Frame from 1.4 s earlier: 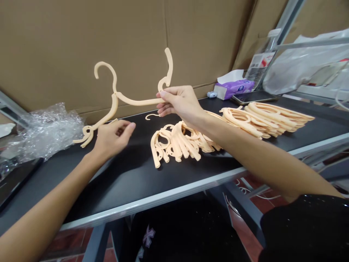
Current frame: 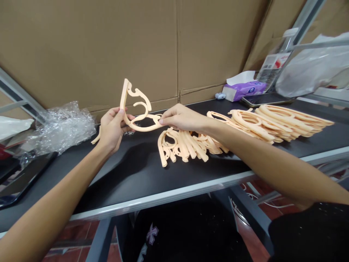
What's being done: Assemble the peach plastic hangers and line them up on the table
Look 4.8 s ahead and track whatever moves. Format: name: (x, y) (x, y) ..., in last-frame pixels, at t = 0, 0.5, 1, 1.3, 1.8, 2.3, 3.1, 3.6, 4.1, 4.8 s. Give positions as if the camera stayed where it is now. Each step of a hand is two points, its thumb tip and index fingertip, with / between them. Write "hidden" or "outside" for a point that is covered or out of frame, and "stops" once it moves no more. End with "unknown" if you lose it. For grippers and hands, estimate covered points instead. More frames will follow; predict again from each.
peach folding plastic hanger: (125, 116) (129, 122) (137, 106) (140, 102) (143, 96) (144, 96) (146, 117) (150, 131) (148, 125) (148, 133)
left hand: (126, 107)/(125, 111) (115, 110)/(111, 111) (99, 105)/(98, 109) (108, 108)/(104, 107) (127, 118)/(125, 111) (125, 112)/(127, 112) (107, 107)/(105, 109) (112, 110)/(112, 107) (125, 124)/(128, 123) (129, 136)/(134, 130)
right hand: (160, 123)/(164, 130) (162, 121)/(162, 126) (168, 108)/(165, 110) (171, 106)/(168, 105) (174, 100)/(172, 100) (174, 101)/(171, 101) (181, 85)/(180, 88) (178, 89)/(177, 89) (173, 119)/(166, 120) (172, 126)/(170, 130)

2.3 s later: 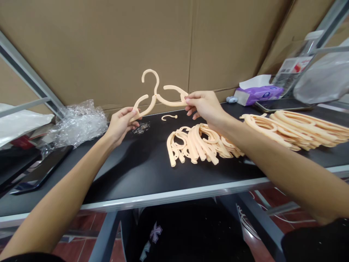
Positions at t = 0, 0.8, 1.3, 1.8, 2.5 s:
peach folding plastic hanger: (156, 96) (157, 117) (160, 130) (158, 125) (157, 132)
left hand: (137, 111)/(139, 111) (121, 106)/(119, 107) (125, 108)/(125, 106) (136, 123)/(139, 121) (139, 134)/(143, 129)
right hand: (185, 102)/(183, 102) (194, 87)/(193, 89) (190, 90)/(189, 91) (183, 120)/(175, 120) (181, 127)/(179, 131)

